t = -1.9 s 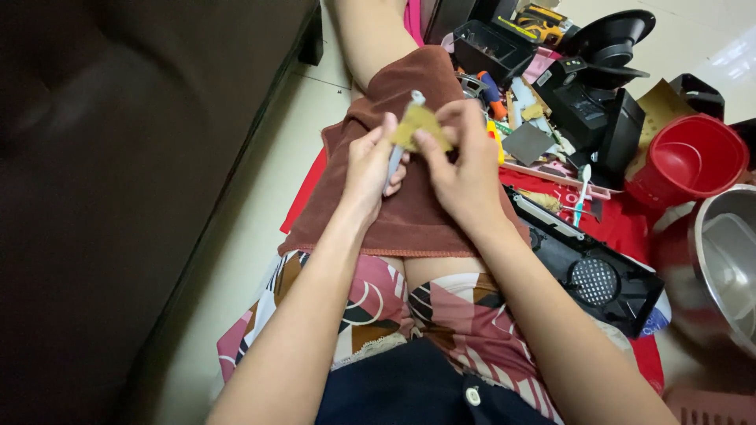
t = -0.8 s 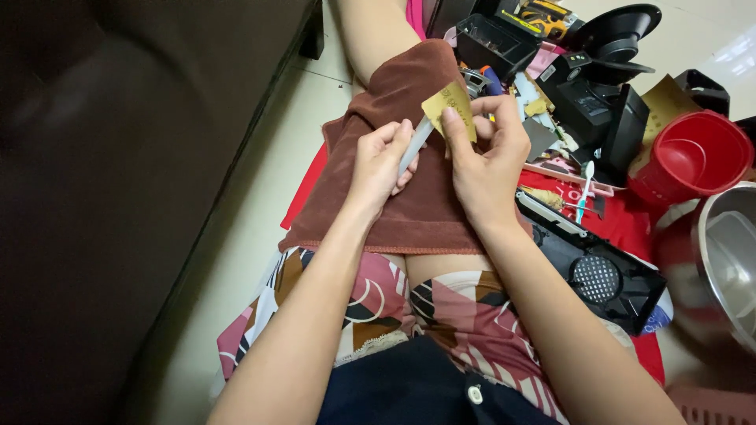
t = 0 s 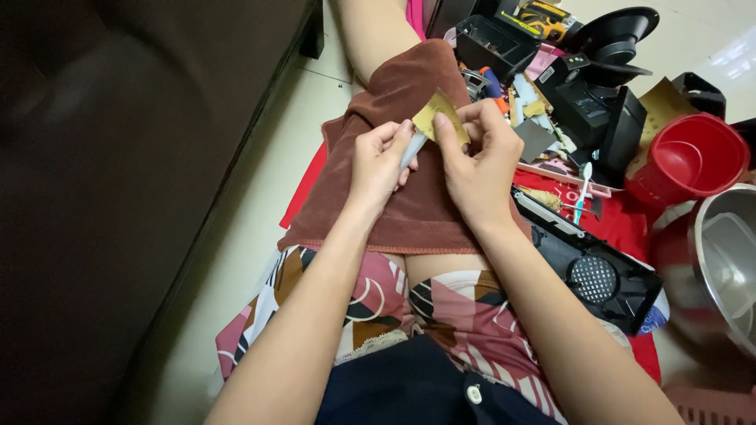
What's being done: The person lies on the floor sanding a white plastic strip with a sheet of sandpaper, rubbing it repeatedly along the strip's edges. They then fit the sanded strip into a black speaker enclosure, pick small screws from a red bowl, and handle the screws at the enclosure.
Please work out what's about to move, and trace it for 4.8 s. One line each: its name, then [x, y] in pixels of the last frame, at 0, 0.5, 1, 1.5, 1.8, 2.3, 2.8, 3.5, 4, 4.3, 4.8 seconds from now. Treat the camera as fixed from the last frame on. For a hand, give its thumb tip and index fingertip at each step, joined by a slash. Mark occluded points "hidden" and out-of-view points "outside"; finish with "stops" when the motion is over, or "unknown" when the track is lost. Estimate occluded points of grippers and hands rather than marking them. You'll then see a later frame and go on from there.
small yellow sandpaper piece: [439, 119] [428, 129] [460, 127] [462, 128] [459, 120] [431, 124] [436, 122] [442, 122] [452, 126] [437, 130] [491, 103]
left hand: [406, 122]/[418, 140] [403, 125]/[417, 138] [417, 132]/[427, 143] [416, 131]/[425, 143] [413, 128]/[424, 140] [402, 124]/[418, 131] [407, 127]/[420, 136] [415, 131]/[424, 144] [419, 138]/[429, 148] [416, 138]/[432, 137] [393, 113]/[419, 132]
right hand: [443, 116]/[449, 124] [431, 127]/[438, 129] [468, 122]/[468, 124] [474, 130]/[471, 125] [467, 118]/[469, 121] [424, 128]/[434, 86] [431, 122]/[438, 90] [434, 121]/[445, 98] [439, 125]/[445, 99] [427, 132]/[444, 79] [496, 101]/[494, 93]

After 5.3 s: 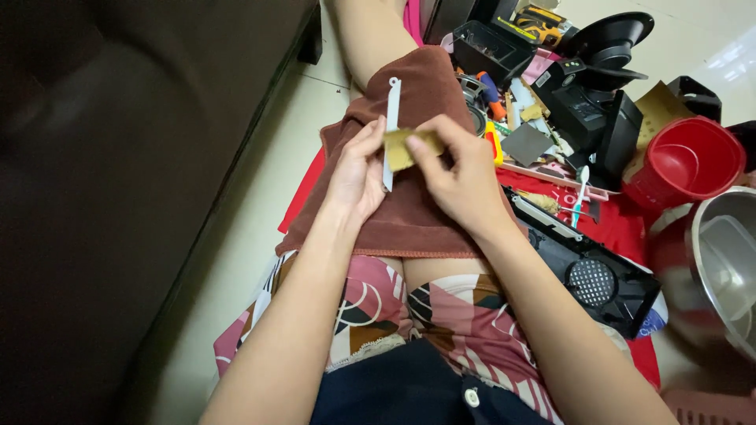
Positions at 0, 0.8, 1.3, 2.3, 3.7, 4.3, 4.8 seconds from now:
small yellow sandpaper piece: [410, 149] [396, 158] [437, 118] [413, 141] [394, 162] stops
left hand: [382, 116]/[390, 122] [395, 115]/[399, 121] [398, 120]/[398, 127] [397, 128]/[396, 129] [389, 119]/[386, 126] [395, 125]/[393, 130] [395, 122]/[390, 129]
right hand: [409, 143]/[409, 139] [397, 157]/[400, 145] [445, 113]/[448, 100] [427, 130]/[420, 123] [392, 170]/[395, 156] [399, 166]/[400, 150] [394, 168]/[397, 159]

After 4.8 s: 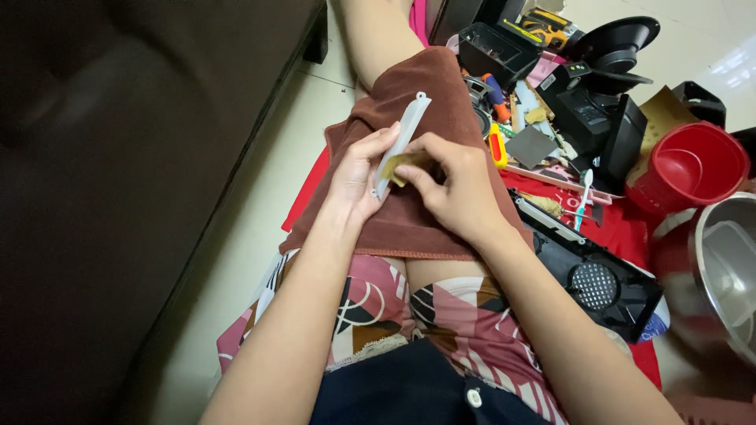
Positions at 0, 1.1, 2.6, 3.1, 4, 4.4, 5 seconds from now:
white plastic strip: [400, 142] [396, 143] [413, 131] [426, 134] [427, 138] [411, 126] [398, 124]
small yellow sandpaper piece: [402, 166] [403, 170] [408, 164] [494, 126] [455, 124] [421, 191] [538, 134]
left hand: [399, 125]/[394, 131] [395, 123]/[392, 133] [371, 113]/[410, 122] [412, 131]/[422, 121] [418, 146]/[416, 130] [407, 131]/[405, 120] [401, 117]/[406, 131]
right hand: [399, 171]/[401, 162] [397, 174]/[397, 165] [391, 173]/[421, 144] [489, 116]/[505, 114] [469, 125]/[469, 122] [429, 184]/[429, 174] [543, 152]/[583, 156]

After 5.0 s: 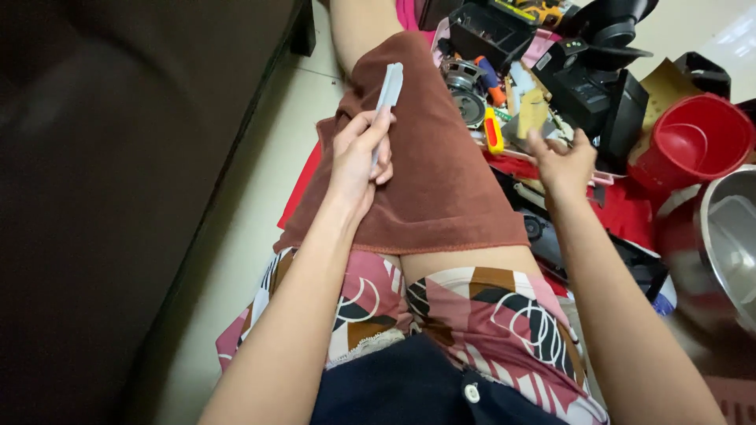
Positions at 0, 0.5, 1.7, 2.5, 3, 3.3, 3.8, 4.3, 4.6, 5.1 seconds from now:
white plastic strip: [383, 114] [496, 170] hidden hidden [533, 227] [545, 206] [604, 178] [618, 122] [587, 130] [609, 158]
small yellow sandpaper piece: [532, 113] [525, 131] stops
long black speaker enclosure panel: [579, 257] [579, 257] [579, 257] [586, 265] [595, 257] [595, 244] [611, 199] [616, 128] [597, 129] [603, 154]
brown towel: [408, 165] [408, 165] [408, 165] [408, 165] [408, 165] [408, 165] [408, 165] [413, 140] [399, 159] [393, 158]
left hand: [385, 107]/[391, 120] [500, 178]/[475, 189] [384, 128]/[392, 126] [385, 129]/[390, 129] [385, 129]/[392, 131] [401, 128]/[415, 128] [396, 128]/[411, 125] [484, 185]/[477, 140] [509, 199]/[495, 173] [458, 139]/[437, 100]
right hand: [538, 132]/[580, 132] [486, 193]/[508, 161] [523, 249]/[523, 237] [515, 264]/[518, 256] [535, 245]/[540, 231] [551, 222]/[555, 208] [614, 197]/[606, 162] [624, 135]/[622, 105] [589, 124]/[584, 107] [621, 173]/[599, 142]

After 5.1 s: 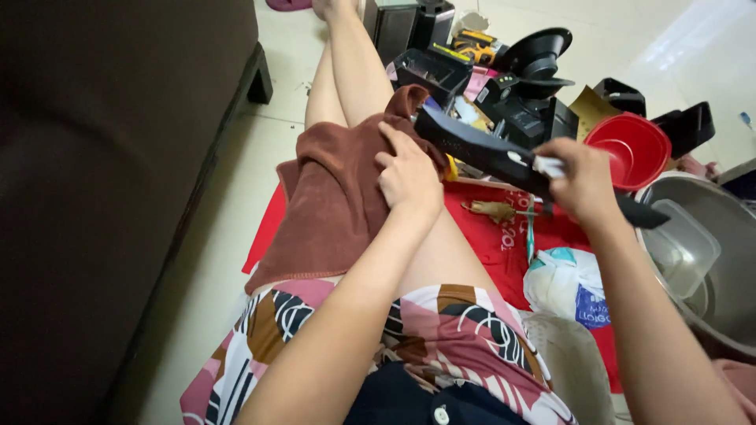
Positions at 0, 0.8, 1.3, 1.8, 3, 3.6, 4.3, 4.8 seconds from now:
white plastic strip: [550, 168] [536, 128] [408, 214] [386, 216] [388, 190] [384, 186] [387, 185] [387, 193]
long black speaker enclosure panel: [534, 169] [520, 108] [394, 163] stops
brown towel: [350, 189] [355, 248] stops
left hand: [414, 163]/[389, 129] [455, 199]/[468, 182] [333, 147]/[344, 154] [322, 153]/[339, 157] [316, 153]/[340, 155] [316, 153]/[339, 156] [310, 151]/[337, 155] [316, 157]/[342, 162]
right hand: [562, 180]/[539, 154] [536, 121]/[535, 104] [384, 182]/[390, 170] [364, 228]/[383, 186] [365, 183]/[359, 187] [365, 181]/[358, 185] [374, 181]/[368, 177] [385, 193]/[362, 190]

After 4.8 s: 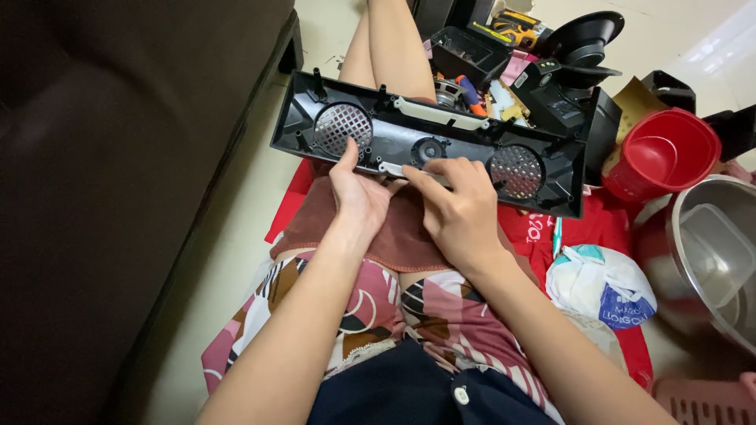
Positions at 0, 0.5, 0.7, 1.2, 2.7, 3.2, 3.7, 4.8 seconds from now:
white plastic strip: [425, 176] [424, 183] [425, 184] [434, 169] [419, 177] [427, 180] [418, 173] [526, 143]
long black speaker enclosure panel: [430, 145] [430, 141] [430, 141] [426, 145] [429, 140] [430, 140] [423, 141] [557, 107]
brown towel: [398, 228] [398, 228] [398, 228] [398, 228] [398, 228] [398, 228] [398, 228] [479, 206]
left hand: [348, 133]/[372, 140] [350, 139]/[367, 135] [351, 139]/[366, 133] [348, 143]/[364, 140] [346, 138]/[364, 134] [348, 134]/[365, 131] [366, 131]/[372, 132] [426, 172]/[411, 146]
right hand: [423, 176]/[400, 170] [424, 182]/[410, 184] [420, 181]/[408, 183] [441, 184]/[410, 175] [432, 173]/[433, 178] [409, 178]/[426, 169] [411, 171]/[417, 167] [517, 158]/[549, 31]

